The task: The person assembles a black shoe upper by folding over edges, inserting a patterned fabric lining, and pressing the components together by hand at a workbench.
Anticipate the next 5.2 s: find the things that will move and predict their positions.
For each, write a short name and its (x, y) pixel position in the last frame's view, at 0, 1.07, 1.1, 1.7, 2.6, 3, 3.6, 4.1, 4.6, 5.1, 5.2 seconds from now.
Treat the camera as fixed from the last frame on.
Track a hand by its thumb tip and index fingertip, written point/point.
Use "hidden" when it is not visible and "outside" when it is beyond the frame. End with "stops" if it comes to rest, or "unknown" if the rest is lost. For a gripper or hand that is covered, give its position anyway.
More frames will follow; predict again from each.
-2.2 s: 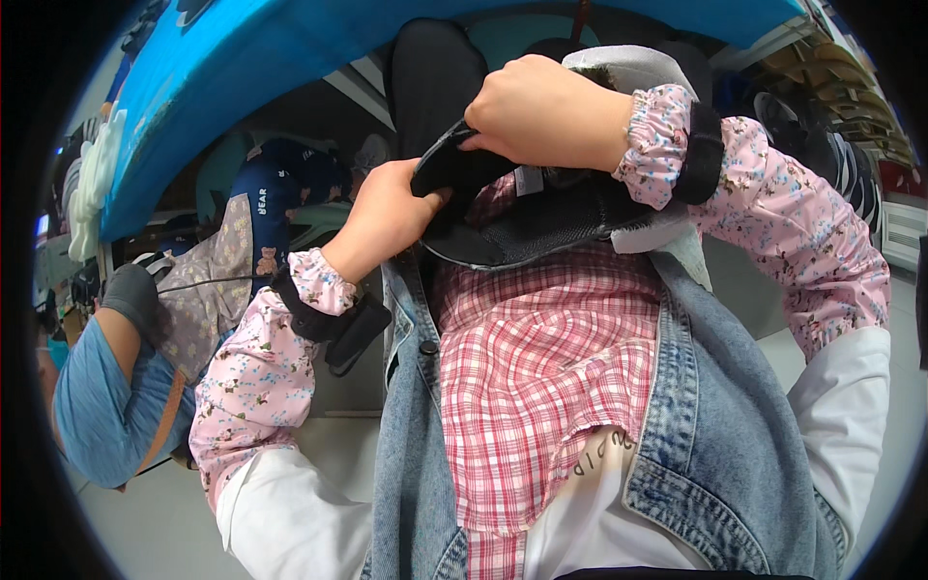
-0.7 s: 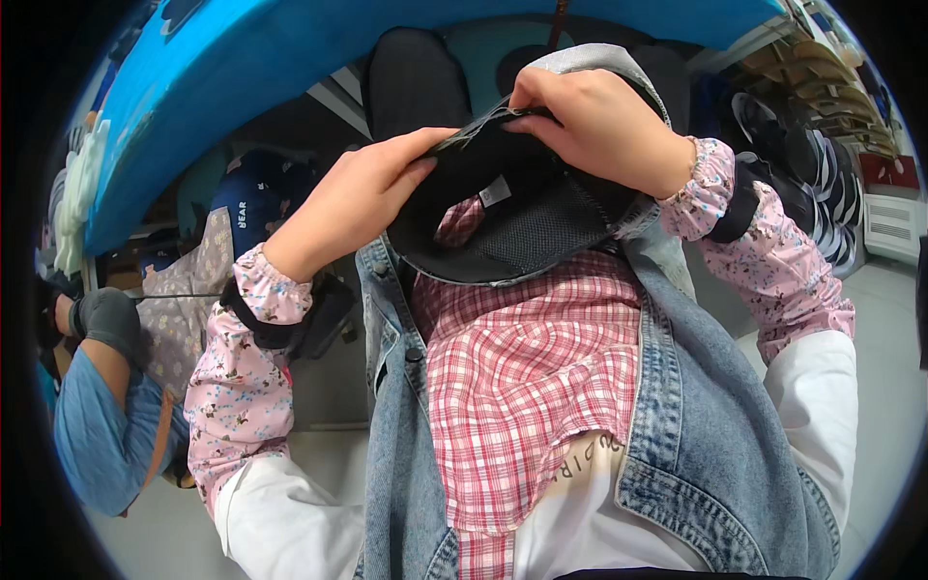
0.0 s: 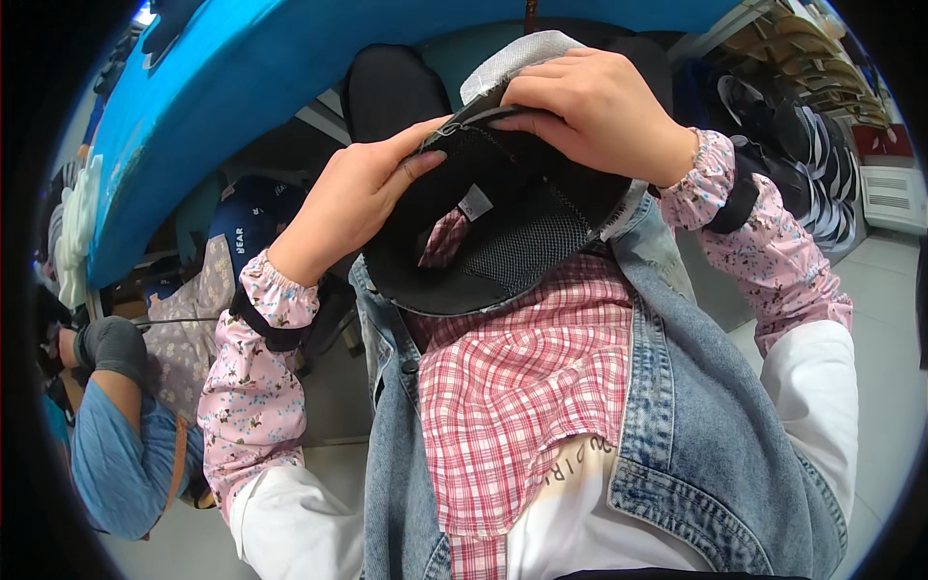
black shoe upper with gray toe trim: (505, 196) (508, 126) (498, 95) hidden outside outside outside outside outside outside outside
left hand: (435, 159)/(451, 121) (421, 49)/(410, 57) (416, 23)/(405, 32) outside outside outside outside outside outside outside outside
right hand: (516, 125)/(520, 107) (536, 35)/outside (544, 5)/outside outside outside outside outside outside outside outside outside

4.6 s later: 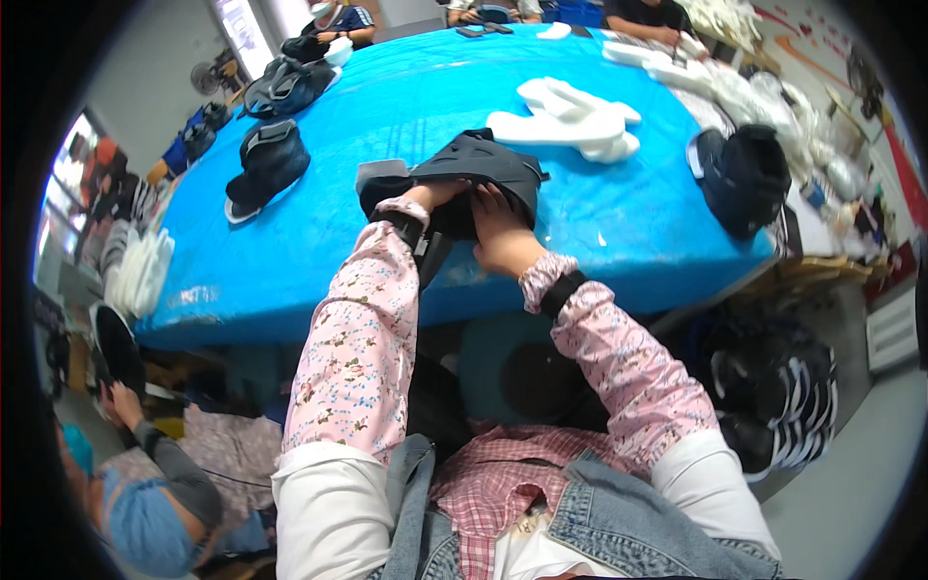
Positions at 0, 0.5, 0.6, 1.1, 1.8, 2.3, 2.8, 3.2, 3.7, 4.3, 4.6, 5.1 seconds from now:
black shoe upper with gray toe trim: (458, 171) (467, 172) (469, 173) (458, 172) (480, 187) (470, 195) (471, 205) (501, 181) (573, 201) (589, 187) (552, 188) (554, 185)
left hand: (481, 182)/(474, 172) (467, 204)/(466, 192) (462, 225)/(473, 200) (462, 228)/(461, 206) (492, 253)/(470, 204) (489, 282)/(465, 221) (415, 273)/(402, 267) (472, 214)/(453, 193) (610, 286)/(654, 262) (571, 256)/(567, 220) (548, 263)/(553, 221) (549, 242)/(551, 207)
right hand: (481, 246)/(478, 195) (480, 245)/(481, 206) (483, 234)/(484, 206) (467, 205)/(468, 196) (482, 221)/(479, 198) (482, 273)/(482, 225) (484, 316)/(471, 257) (490, 289)/(493, 224) (501, 271)/(515, 227) (569, 246)/(579, 208) (558, 235)/(555, 218) (554, 225)/(549, 204)

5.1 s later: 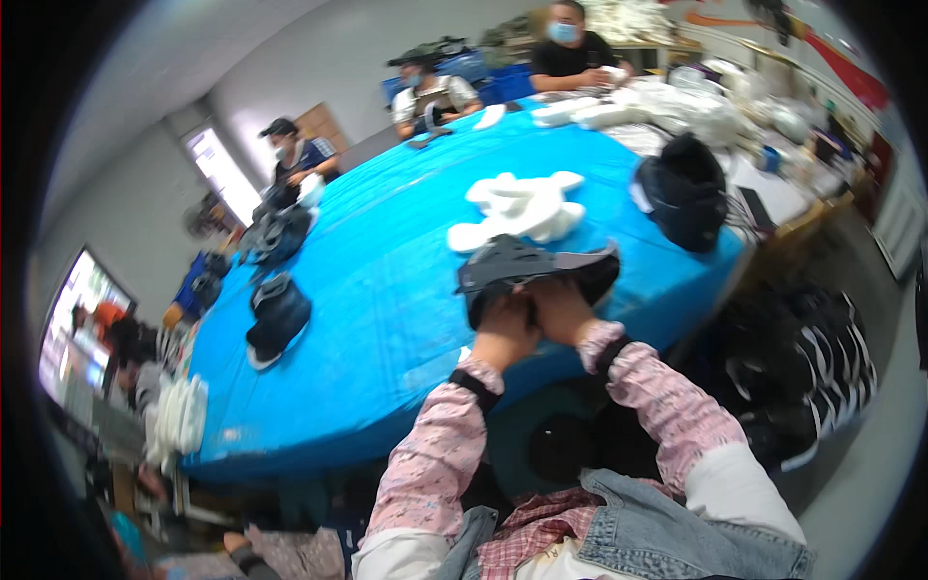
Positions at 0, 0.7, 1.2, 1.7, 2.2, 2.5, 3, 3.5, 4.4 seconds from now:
black shoe upper with gray toe trim: (531, 273) (546, 260) (549, 259) (549, 262) (546, 262) (550, 267) (545, 270) (545, 272) (460, 346)
left hand: (539, 326)/(533, 294) (558, 313)/(551, 281) (559, 322)/(550, 284) (555, 328)/(552, 296) (554, 324)/(551, 294) (552, 314)/(552, 291) (547, 329)/(533, 296) (549, 340)/(535, 306) (427, 403)/(473, 387)
right hand: (540, 309)/(531, 291) (544, 275)/(540, 262) (564, 275)/(563, 265) (575, 293)/(577, 287) (545, 280)/(539, 268) (562, 306)/(560, 287) (555, 319)/(556, 283) (558, 316)/(559, 279) (490, 399)/(482, 378)

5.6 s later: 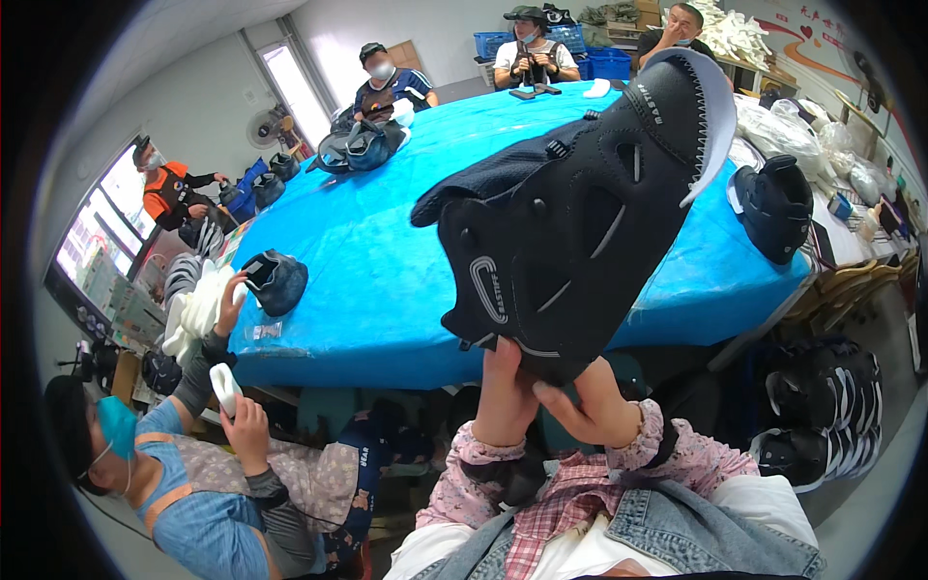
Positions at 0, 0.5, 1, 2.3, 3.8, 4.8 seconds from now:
black shoe upper with gray toe trim: (577, 232) (636, 254) (639, 237) (540, 318) (665, 313) (652, 313)
left hand: (490, 335)/(528, 297) (582, 375)/(569, 335) (600, 412)/(589, 348) (481, 341)/(535, 321) (647, 435)/(646, 415) (642, 439)/(644, 418)
right hand: (540, 385)/(531, 347) (572, 408)/(560, 385) (592, 413)/(583, 386) (593, 419)/(570, 403) (597, 346)/(589, 363) (588, 365)/(597, 373)

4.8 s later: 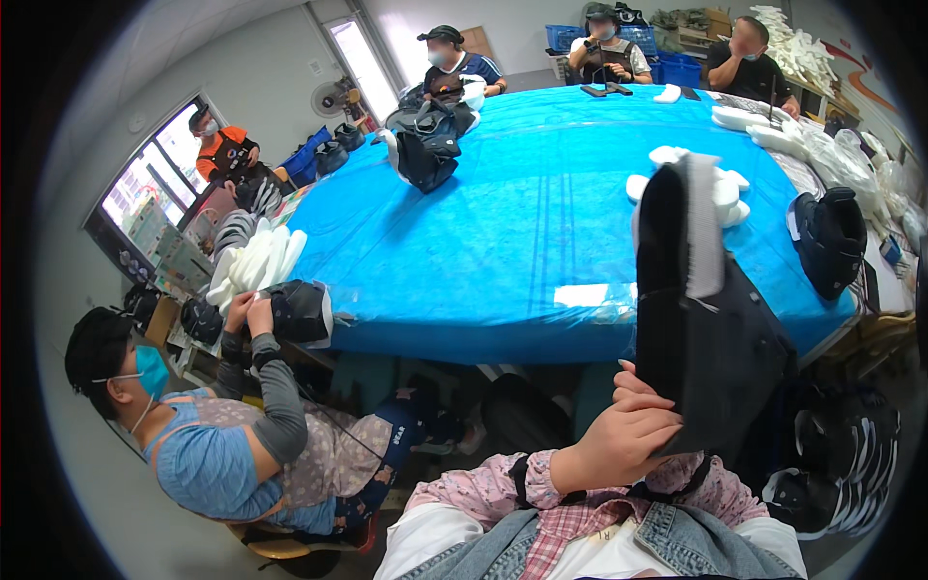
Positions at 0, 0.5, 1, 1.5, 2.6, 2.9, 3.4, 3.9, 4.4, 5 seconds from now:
black shoe upper with gray toe trim: (702, 326) (665, 316) (658, 320) (690, 323) (675, 331) (657, 321) (595, 348) (588, 357) (613, 308) (597, 292)
left hand: (672, 452)/(678, 430) (648, 422)/(660, 402) (647, 424)/(652, 403) (653, 437)/(663, 410) (648, 423)/(652, 408) (629, 411)/(637, 391) (627, 400)/(630, 377) (648, 397)/(637, 365) (577, 324)/(575, 292) (619, 366)/(596, 324)
right hand: (631, 369)/(639, 378) (694, 367)/(666, 349) (681, 400)/(688, 365) (701, 410)/(713, 362) (679, 399)/(698, 365) (669, 405)/(682, 363) (654, 377)/(670, 347) (672, 332)/(688, 326) (667, 323)/(670, 297) (637, 331)/(664, 305)

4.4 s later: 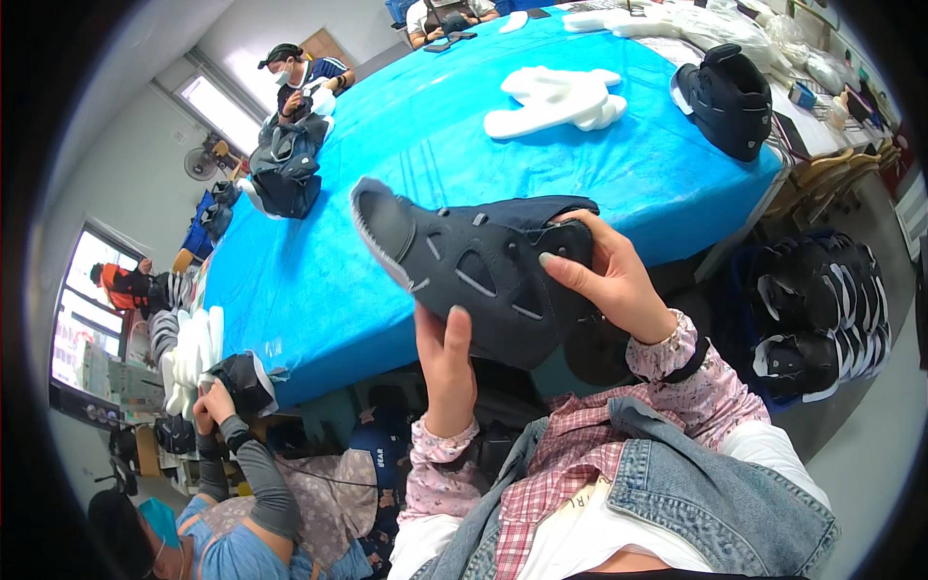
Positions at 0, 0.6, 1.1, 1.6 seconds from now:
black shoe upper with gray toe trim: (486, 273) (468, 260) (509, 252) (773, 25)
left hand: (455, 306)/(447, 270) (525, 325)/(488, 289) (584, 359)/(553, 298) (467, 340)/(458, 312)
right hand: (549, 267)/(545, 235) (524, 284)/(546, 244) (592, 312)/(588, 265) (787, 51)/(809, 50)

